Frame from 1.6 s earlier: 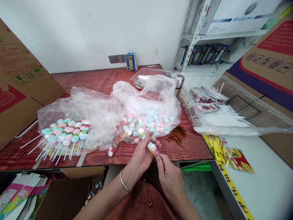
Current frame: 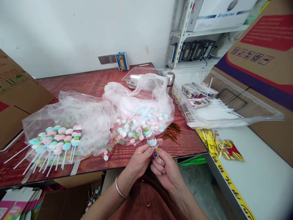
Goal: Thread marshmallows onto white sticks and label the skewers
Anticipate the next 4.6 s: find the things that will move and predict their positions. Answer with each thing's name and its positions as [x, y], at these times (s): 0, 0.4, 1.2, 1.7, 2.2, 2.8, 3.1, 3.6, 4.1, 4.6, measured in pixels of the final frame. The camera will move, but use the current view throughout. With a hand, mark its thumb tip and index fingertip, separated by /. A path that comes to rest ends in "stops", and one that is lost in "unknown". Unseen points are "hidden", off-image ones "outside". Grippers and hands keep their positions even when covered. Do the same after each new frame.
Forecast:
marshmallow skewer in printed clear wrapper: [149, 136] [148, 137] [153, 135] [144, 132] [161, 146] [165, 135] [166, 135] [160, 127] [166, 131] [166, 131]
left hand: [154, 148]/[159, 146] [153, 151]/[158, 146] [157, 148]/[160, 146] [150, 141]/[150, 142] [147, 145]/[154, 148] [156, 143]/[159, 139] [156, 143]/[160, 138] [159, 137]/[156, 140] [156, 140]/[160, 138] [157, 140]/[160, 135]
right hand: [157, 149]/[159, 157] [159, 148]/[159, 158] [157, 149]/[155, 157] [185, 136]/[184, 136] [185, 134]/[184, 141] [161, 145]/[162, 153] [160, 144]/[161, 152] [160, 140]/[159, 140] [160, 142]/[158, 147] [159, 139]/[159, 143]

